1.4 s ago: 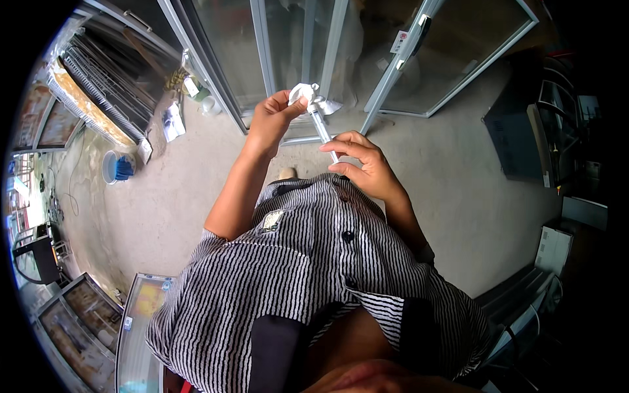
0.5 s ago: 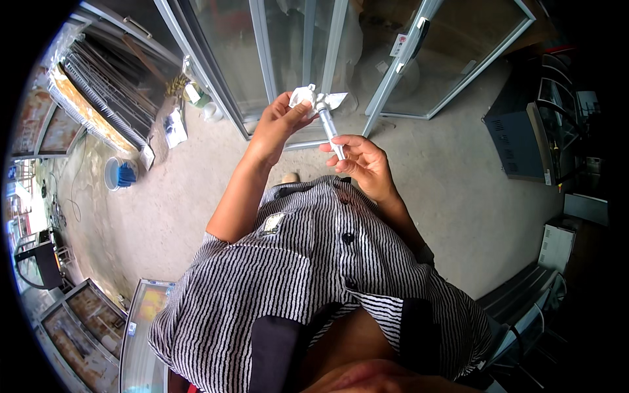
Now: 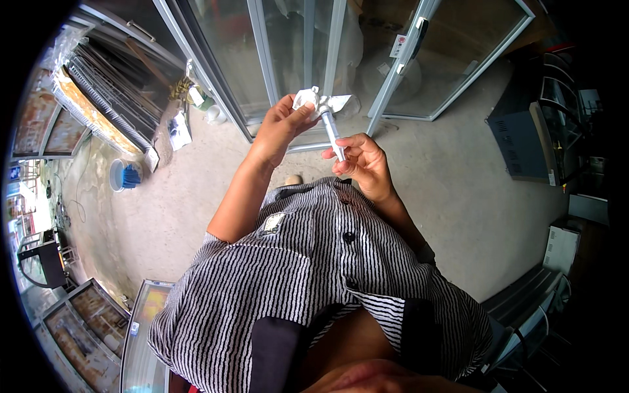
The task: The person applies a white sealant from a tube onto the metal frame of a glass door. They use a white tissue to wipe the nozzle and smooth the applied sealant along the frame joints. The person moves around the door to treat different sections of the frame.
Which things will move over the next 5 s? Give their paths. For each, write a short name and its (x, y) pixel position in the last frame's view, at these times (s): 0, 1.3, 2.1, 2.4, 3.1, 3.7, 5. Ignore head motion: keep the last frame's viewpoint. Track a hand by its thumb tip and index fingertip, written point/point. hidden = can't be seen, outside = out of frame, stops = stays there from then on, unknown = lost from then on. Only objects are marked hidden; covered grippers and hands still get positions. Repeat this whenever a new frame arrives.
crumpled white tissue: (312, 100) (346, 117) (439, 166) (480, 190) (520, 187) (528, 142) (553, 138)
clear plastic syringe barrel: (329, 124) (352, 143) (438, 187) (476, 205) (518, 195) (533, 153) (553, 147)
white syringe plunger: (340, 153) (353, 168) (433, 202) (470, 217) (515, 202) (533, 162) (553, 155)
left hand: (310, 102)/(316, 99) (335, 102)/(342, 112) (434, 165)/(439, 160) (485, 181)/(479, 186) (523, 183)/(518, 185) (531, 144)/(527, 143) (554, 140)/(554, 138)
right hand: (339, 164)/(336, 144) (348, 178)/(352, 162) (432, 208)/(433, 198) (469, 223)/(471, 215) (512, 202)/(515, 201) (535, 165)/(533, 164) (553, 152)/(551, 153)

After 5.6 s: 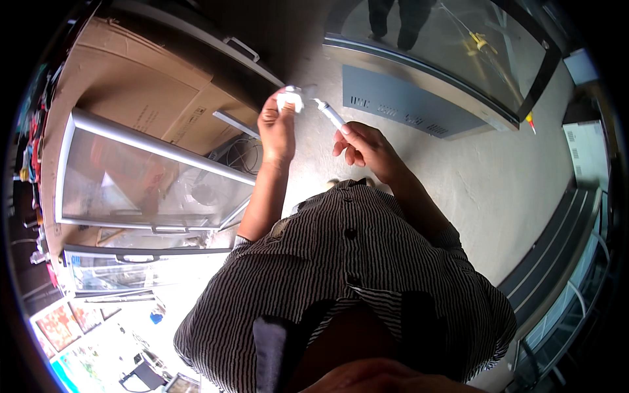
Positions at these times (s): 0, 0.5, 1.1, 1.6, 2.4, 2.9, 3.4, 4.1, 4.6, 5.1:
crumpled white tissue: (290, 100) (340, 131) (349, 102) (342, 101) (337, 109) (329, 105) (316, 103) (316, 112) stops
clear plastic syringe barrel: (331, 115) (327, 103) (310, 90) (305, 96) (331, 138) (344, 129) (340, 121) (337, 132) stops
white syringe plunger: (344, 130) hidden hidden hidden (336, 153) (354, 139) (356, 153) (352, 157) hidden hidden
left hand: (289, 99)/(292, 92) (322, 125)/(336, 111) (342, 99)/(350, 99) (338, 100)/(346, 95) (319, 109)/(344, 106) (315, 107)/(343, 100) (306, 102)/(319, 100) (314, 107)/(321, 105) (311, 109)/(322, 106) (313, 117)/(324, 107)
right hand: (346, 130)/(339, 139) (348, 120)/(343, 136) (337, 134)/(332, 138) (337, 145)/(334, 144) (338, 165)/(332, 137) (360, 144)/(348, 118) (358, 173)/(348, 133) (351, 172)/(346, 153) (341, 179)/(340, 163) (341, 181)/(343, 165)

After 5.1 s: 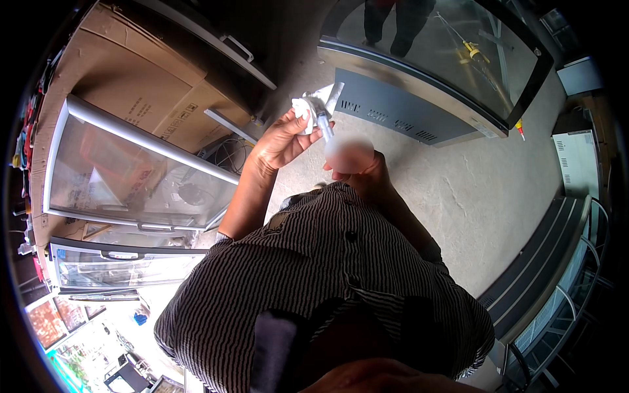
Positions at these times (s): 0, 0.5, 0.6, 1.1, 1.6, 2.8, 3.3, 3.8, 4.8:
crumpled white tissue: (310, 109) (312, 109) (311, 110) (308, 111) (305, 108) (316, 114) (314, 114) (313, 117) (316, 129)
clear plastic syringe barrel: (325, 129) (327, 131) (327, 132) (327, 135) (327, 127) (336, 126) (339, 125) (337, 125) (343, 144)
white syringe plunger: hidden hidden hidden (341, 157) (342, 144) (351, 137) (361, 136) (354, 133) (362, 156)
left hand: (305, 113)/(317, 104) (309, 114)/(318, 106) (309, 113)/(317, 106) (305, 117)/(308, 108) (308, 108)/(309, 108) (314, 118)/(319, 109) (317, 116)/(320, 111) (315, 117)/(320, 117) (315, 128)/(318, 135)
right hand: (331, 177)/(333, 161) (334, 175)/(337, 162) (334, 174)/(338, 163) (343, 163)/(342, 155) (347, 156)/(341, 142) (357, 141)/(351, 140) (352, 140)/(354, 124) (355, 137)/(356, 135) (366, 152)/(351, 141)

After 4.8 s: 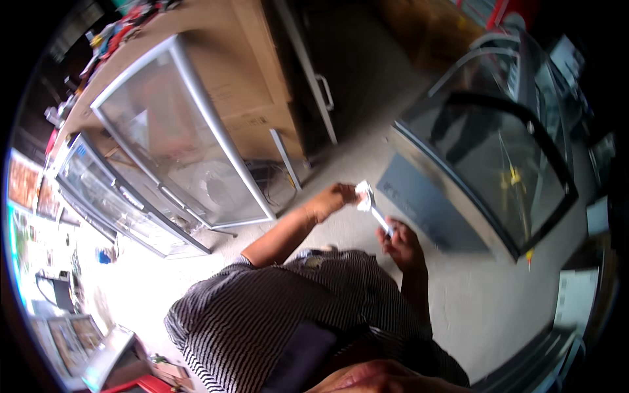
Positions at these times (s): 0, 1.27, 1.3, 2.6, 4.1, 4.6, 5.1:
crumpled white tissue: (364, 196) (306, 201) (304, 201) (306, 180) (271, 149) (220, 150) (204, 163)
clear plastic syringe barrel: (378, 217) (316, 224) (313, 223) (269, 175) (262, 171) (211, 166) (217, 181)
white syringe plunger: (389, 233) hidden hidden hidden (289, 191) (301, 197) (284, 172)
left hand: (363, 194)/(362, 200) (307, 203)/(307, 209) (303, 203)/(303, 209) (305, 182)/(310, 185) (267, 150)/(276, 153) (219, 149)/(225, 152) (202, 168)/(213, 161)
right hand: (395, 231)/(386, 218) (337, 247)/(330, 245) (334, 247)/(326, 245) (299, 208)/(300, 209) (294, 202)/(300, 203) (307, 207)/(312, 207) (289, 182)/(280, 186)

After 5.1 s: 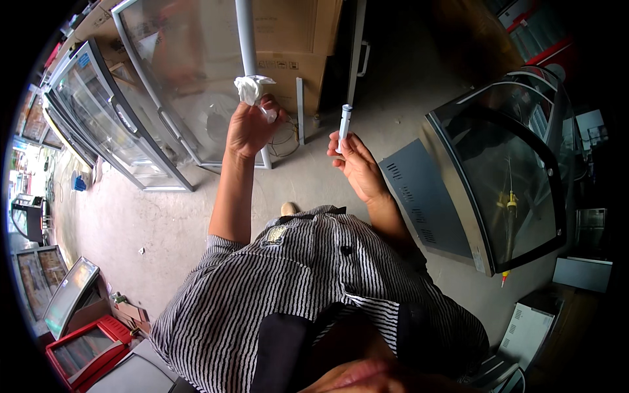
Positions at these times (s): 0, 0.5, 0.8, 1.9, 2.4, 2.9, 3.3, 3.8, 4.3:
crumpled white tissue: (252, 88) (223, 82) (237, 67) (213, 41) (219, 31) (227, 39) (234, 43) (238, 51) (238, 58)
clear plastic syringe barrel: (267, 113) (231, 94) (250, 69) outside outside hidden hidden hidden hidden
white syringe plunger: (344, 127) (278, 76) (274, 68) outside outside (249, 39) (252, 42) (257, 47) (250, 50)
left hand: (248, 93)/(263, 89) (217, 90)/(229, 78) (228, 70)/(245, 60) (209, 47)/(213, 46) (215, 36)/(217, 36) (224, 43)/(226, 41) (230, 47)/(229, 44) (240, 56)/(236, 50) (239, 57)/(241, 62)
right hand: (347, 138)/(333, 140) (271, 95)/(271, 95) (252, 80)/(256, 80) outside outside (259, 39)/(257, 44) (262, 40)/(261, 39) (261, 46)/(262, 47) (261, 47)/(255, 41)

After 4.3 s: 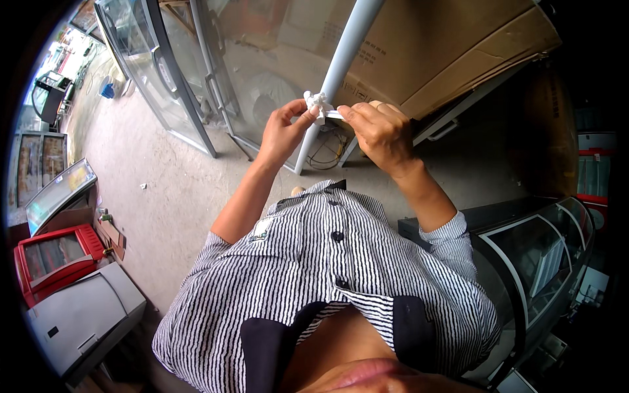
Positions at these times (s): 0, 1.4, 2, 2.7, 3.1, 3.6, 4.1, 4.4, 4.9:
white syringe plunger: (335, 115) (343, 119) (342, 113) (348, 127) (344, 113) (339, 117) (342, 125) (350, 119) (345, 119)
left hand: (317, 109)/(317, 110) (319, 113)/(327, 120) (320, 105)/(325, 105) (321, 113)/(327, 119) (321, 102)/(330, 108) (324, 108)/(330, 109) (323, 110)/(328, 107) (326, 111)/(331, 109) (330, 118)/(333, 111)
right hand: (351, 118)/(347, 107) (361, 117)/(351, 108) (351, 121)/(343, 120) (349, 132)/(345, 126) (360, 118)/(346, 128) (349, 121)/(337, 133) (354, 124)/(337, 142) (361, 120)/(339, 135) (358, 122)/(351, 132)

